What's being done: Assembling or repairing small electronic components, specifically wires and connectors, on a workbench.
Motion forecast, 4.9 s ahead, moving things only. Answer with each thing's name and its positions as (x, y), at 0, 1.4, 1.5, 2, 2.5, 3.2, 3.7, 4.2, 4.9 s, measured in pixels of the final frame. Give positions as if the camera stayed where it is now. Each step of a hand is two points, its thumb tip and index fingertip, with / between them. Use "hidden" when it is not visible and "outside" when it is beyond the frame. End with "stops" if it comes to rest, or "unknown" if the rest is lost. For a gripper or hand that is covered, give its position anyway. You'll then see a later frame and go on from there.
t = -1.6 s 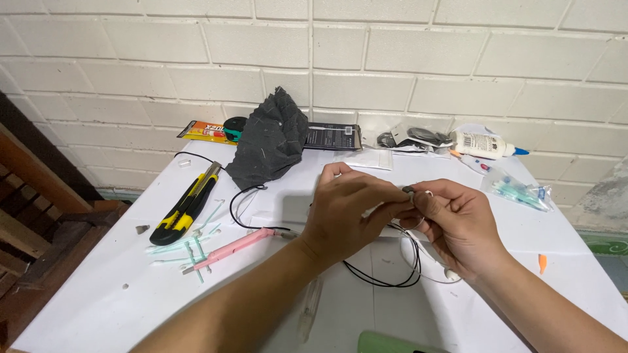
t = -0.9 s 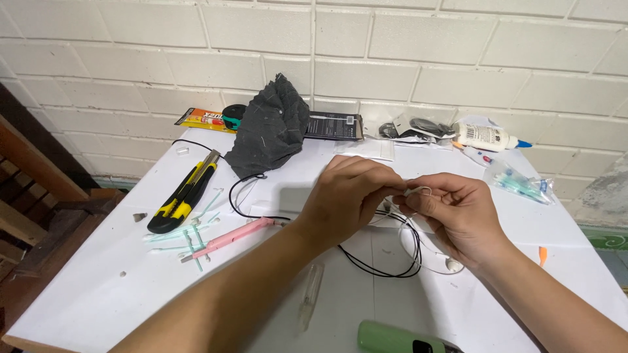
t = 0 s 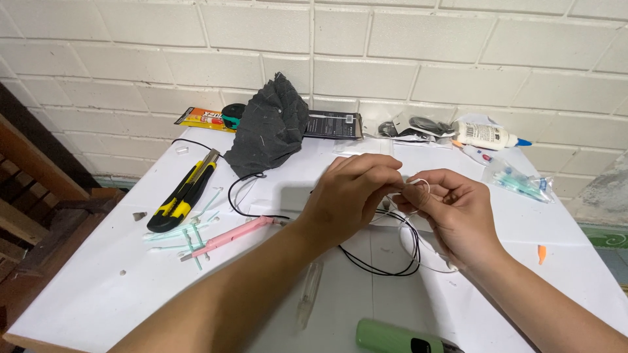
left hand: (394, 182)/(404, 174) (402, 186)/(411, 178) (401, 186)/(410, 179) (391, 176)/(393, 178) (393, 176)/(409, 172) (398, 181)/(413, 176) (405, 188)/(417, 180) (405, 188)/(417, 189) (409, 193)/(407, 196)
right hand: (405, 188)/(408, 181) (405, 194)/(406, 180) (404, 195)/(406, 181) (404, 195)/(404, 182) (408, 193)/(407, 182) (414, 196)/(414, 187) (423, 210)/(424, 179) (427, 219)/(429, 201) (426, 218)/(431, 203)

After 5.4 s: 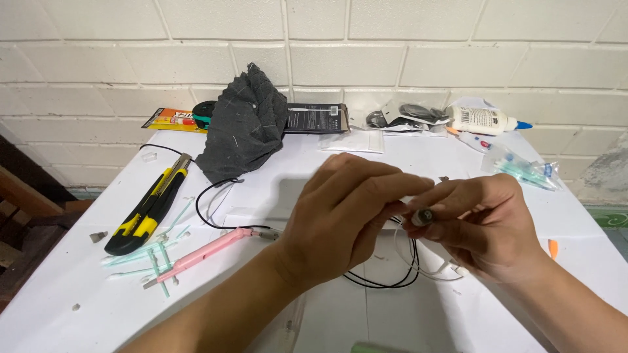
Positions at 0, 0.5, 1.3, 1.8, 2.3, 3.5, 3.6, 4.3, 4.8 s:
white wired earphones: (421, 226) (424, 223) (415, 215) (409, 212) (405, 209) (417, 206) stops
left hand: (396, 197)/(423, 182) (415, 210)/(423, 200) (406, 201)/(406, 204) (399, 195)/(402, 172) (394, 198)/(395, 189) (342, 160)/(349, 162) (349, 172)/(356, 175) (341, 205)/(359, 194) (346, 203)/(360, 189)
right hand: (428, 235)/(433, 216) (436, 230)/(437, 209) (427, 211)/(421, 197) (418, 198)/(416, 178) (408, 192)/(404, 167) (433, 170)/(437, 152) (434, 168)/(442, 152) (429, 174)/(428, 166) (417, 186)/(419, 172)

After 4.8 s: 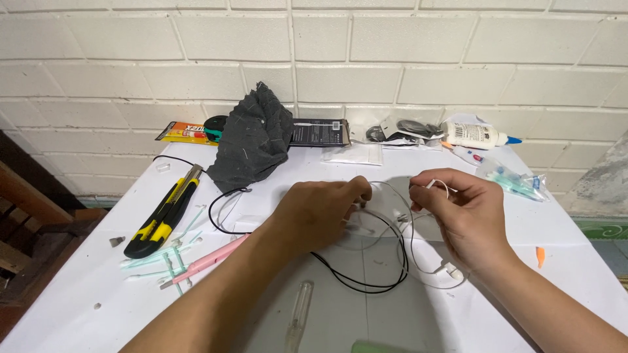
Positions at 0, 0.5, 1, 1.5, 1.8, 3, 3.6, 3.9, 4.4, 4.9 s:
white wired earphones: (413, 215) (411, 217) (410, 218) (410, 218) (409, 218) (404, 216) (404, 214) stops
mint cotton swab: hidden hidden hidden (385, 188) (391, 193) (359, 169) (365, 179) (365, 183) (376, 194) (378, 194)
left hand: (348, 210)/(361, 198) (358, 250)/(371, 252) (379, 224)/(383, 217) (362, 191)/(374, 187) (371, 191)/(383, 189) (364, 170)/(367, 170) (375, 182)/(371, 178) (384, 188)/(376, 183) (371, 189)/(377, 190) (370, 189)/(374, 186)
right hand: (414, 195)/(416, 182) (411, 197)/(413, 183) (410, 198)/(412, 183) (412, 196)/(406, 180) (410, 197)/(405, 180) (403, 195)/(399, 172) (399, 195)/(396, 174) (398, 195)/(396, 177) (398, 200)/(393, 180) (398, 201)/(392, 181)

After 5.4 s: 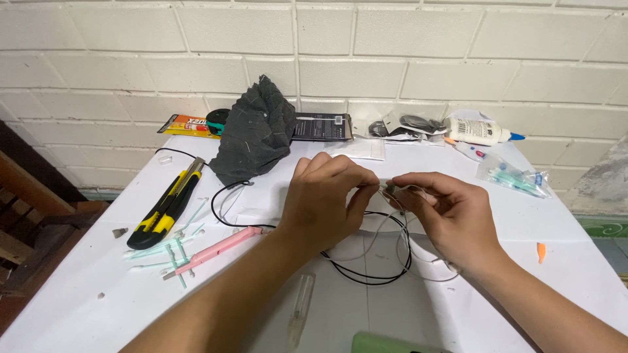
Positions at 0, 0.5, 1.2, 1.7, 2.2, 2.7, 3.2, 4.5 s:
white wired earphones: (400, 211) (400, 213) (402, 219) (401, 214) (418, 215) (404, 219) (389, 219) (406, 210)
mint cotton swab: (380, 186) (380, 188) (367, 188) (377, 187) (347, 215) (346, 223) stops
left hand: (370, 184)/(376, 181) (369, 184)/(375, 185) (371, 188)/(368, 192) (375, 186)/(374, 193) (362, 216)/(359, 214) unknown
right hand: (401, 199)/(394, 180) (399, 200)/(391, 181) (393, 197)/(389, 184) (396, 191)/(392, 178) (421, 176)/(418, 163) (425, 185)/(419, 172) (398, 207)/(386, 197) (409, 195)/(393, 183)

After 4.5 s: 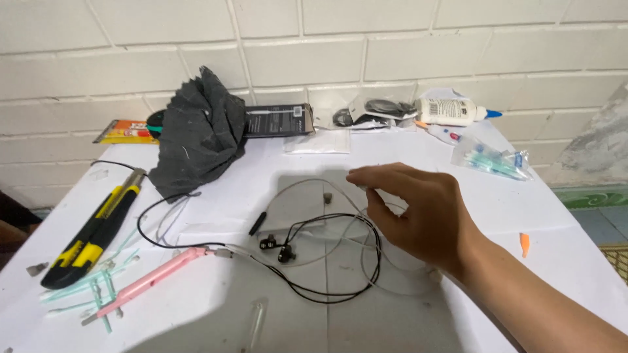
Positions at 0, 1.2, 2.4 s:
white wired earphones: (369, 211) (384, 202) (370, 206)
mint cotton swab: (308, 233) hidden (344, 170)
left hand: (271, 114)/(288, 96) (350, 198)/(362, 198) (332, 171)/(337, 173)
right hand: (374, 191)/(353, 181) (384, 166)/(386, 145) (364, 176)/(360, 161)

